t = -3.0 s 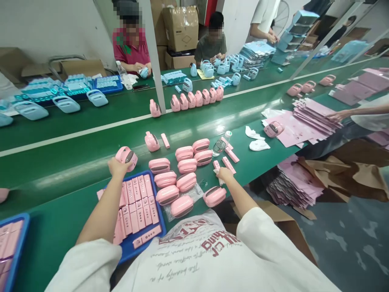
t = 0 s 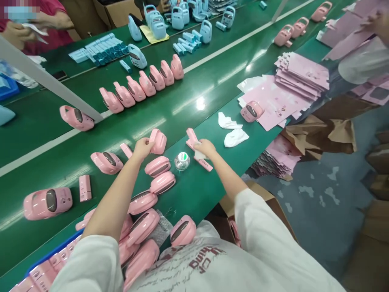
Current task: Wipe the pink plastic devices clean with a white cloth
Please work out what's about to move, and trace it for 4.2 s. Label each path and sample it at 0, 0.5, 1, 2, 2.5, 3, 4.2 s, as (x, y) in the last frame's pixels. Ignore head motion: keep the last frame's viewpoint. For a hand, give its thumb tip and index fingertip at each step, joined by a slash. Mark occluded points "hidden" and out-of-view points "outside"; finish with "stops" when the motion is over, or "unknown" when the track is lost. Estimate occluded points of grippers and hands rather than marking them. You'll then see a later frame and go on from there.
white cloth: (199, 152) (196, 137) (199, 219) (208, 119) (116, 278) outside outside
pink speaker with handle: (157, 142) (140, 151) (133, 154) (133, 210) outside outside outside
pink speaker with handle: (183, 232) (183, 232) (189, 222) (184, 125) stops
pink stick microphone: (192, 136) (176, 129) stops
left hand: (155, 142)/(153, 143) (134, 155)/(131, 154) (130, 157)/(123, 157) (134, 224)/(122, 216) outside outside outside
right hand: (194, 148)/(198, 147) (195, 129)/(189, 128) (200, 221)/(202, 219) (210, 109)/(205, 113) outside/(96, 285) outside outside

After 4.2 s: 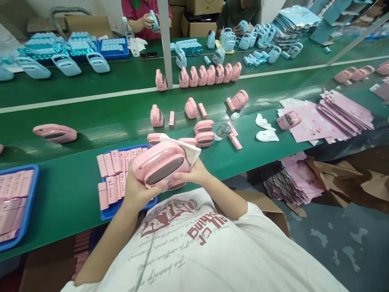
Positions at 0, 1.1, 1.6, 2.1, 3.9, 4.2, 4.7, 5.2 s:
white cloth: (187, 151) (193, 143) (185, 147) (175, 179) hidden (151, 125) (129, 150) (167, 127)
pink speaker with handle: (160, 164) (160, 160) (159, 156) (164, 153) (129, 115) stops
pink speaker with handle: (56, 133) (56, 133) (56, 133) (56, 133) (85, 128) (83, 131) (107, 109) (117, 128)
pink stick microphone: (235, 142) (235, 142) (235, 142) (235, 142) hidden (148, 115) stops
left hand: (167, 180)/(152, 156) (155, 162)/(156, 149) (142, 151)/(158, 145) (156, 153)/(165, 152) (83, 132)/(80, 129) (88, 133)/(82, 135) (120, 123)/(124, 119) (138, 140)/(141, 137)
right hand: (171, 178)/(169, 146) (202, 145)/(188, 137) (180, 145)/(166, 144) (170, 181)/(174, 178) unknown

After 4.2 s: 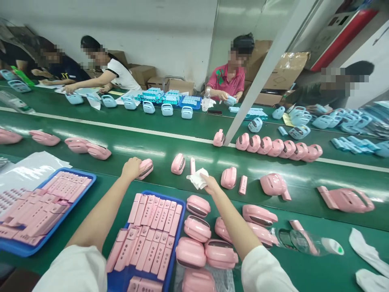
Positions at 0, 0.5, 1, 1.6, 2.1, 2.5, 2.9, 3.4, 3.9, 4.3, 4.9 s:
white cloth: (198, 178) (177, 234) (238, 241) outside outside outside (283, 255) (191, 264) (261, 240) outside (332, 280)
pink speaker with handle: (143, 169) (191, 217) outside outside outside outside (212, 270) (223, 253) (240, 291) outside outside
pink stick microphone: (303, 236) (303, 236) (303, 236) (303, 236) (303, 236) (303, 236) (303, 236) (303, 236) (303, 236) (303, 236) (314, 243)
left hand: (145, 166)/(141, 166) (187, 211)/(188, 194) outside/(215, 278) outside/(200, 233) outside/(212, 270) outside (209, 279)/(197, 229) (215, 265)/(218, 248) (216, 253)/(228, 248) outside/(248, 283) outside
right hand: (198, 172)/(198, 174) (182, 242)/(173, 224) (234, 282)/(210, 231) outside/(222, 254) outside/(235, 285) outside/(215, 270) (302, 290)/(255, 228) (196, 282)/(177, 268) (274, 269)/(241, 223) outside (321, 267)/(315, 267)

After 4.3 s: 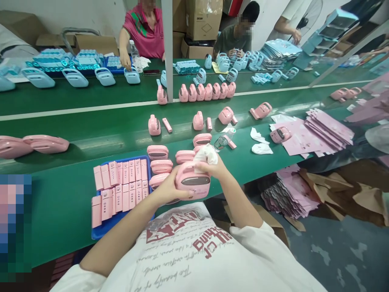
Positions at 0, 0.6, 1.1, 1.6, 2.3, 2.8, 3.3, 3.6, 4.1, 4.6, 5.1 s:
white cloth: (206, 156) (237, 153) (235, 154) (237, 146) (146, 139) (139, 141) (156, 179) (192, 140) (163, 174) (160, 174) (195, 175)
pink speaker with handle: (193, 180) (205, 174) (155, 134) (109, 131) (120, 130) stops
pink stick microphone: (230, 142) (233, 142) (233, 145) (230, 131) (138, 131) (147, 129) stops
pink stick microphone: hidden hidden hidden hidden (115, 174) (135, 160) (139, 162) (156, 169) (156, 180) (165, 155) (164, 166)
left hand: (193, 191)/(189, 167) (203, 178)/(203, 177) (148, 136)/(143, 135) (107, 128)/(105, 130) (125, 177)/(119, 173) (136, 156)/(147, 159) (130, 157)/(168, 162) (153, 160)/(165, 163) (149, 161)/(165, 162) (162, 161)/(175, 163) (157, 151)/(174, 154)
right hand: (194, 165)/(196, 161) (232, 150)/(231, 152) (233, 149)/(234, 151) (215, 142)/(219, 144) (142, 132)/(144, 137) (145, 147)/(138, 143) (161, 180)/(150, 172) (202, 137)/(191, 136) (174, 179)/(159, 174) (169, 194)/(157, 189) (190, 159)/(190, 166)

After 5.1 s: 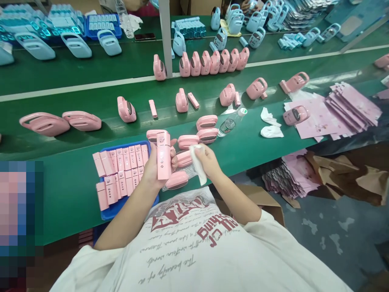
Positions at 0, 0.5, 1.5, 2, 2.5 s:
white cloth: (198, 164) (203, 177) (217, 144) (156, 163) hidden
pink speaker with handle: (82, 121) (82, 121) (103, 134) (141, 160) (154, 166)
pink stick microphone: (163, 157) (201, 154) (218, 148) (229, 144) (229, 144)
left hand: (155, 138)/(175, 141) (160, 135)/(163, 134) (84, 122)/(80, 112) (138, 155)/(136, 145) (136, 152)/(133, 141)
right hand: (193, 147)/(193, 153) (196, 164)/(196, 165) (219, 137)/(217, 134) (156, 173)/(139, 162) unknown

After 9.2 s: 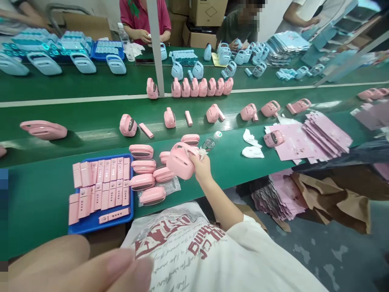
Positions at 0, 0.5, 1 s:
white cloth: (201, 153) (180, 153) (136, 165)
pink speaker with handle: (182, 161) (146, 165) (96, 188)
right hand: (189, 154)/(190, 152) (166, 154)/(163, 151) (123, 166)/(123, 158)

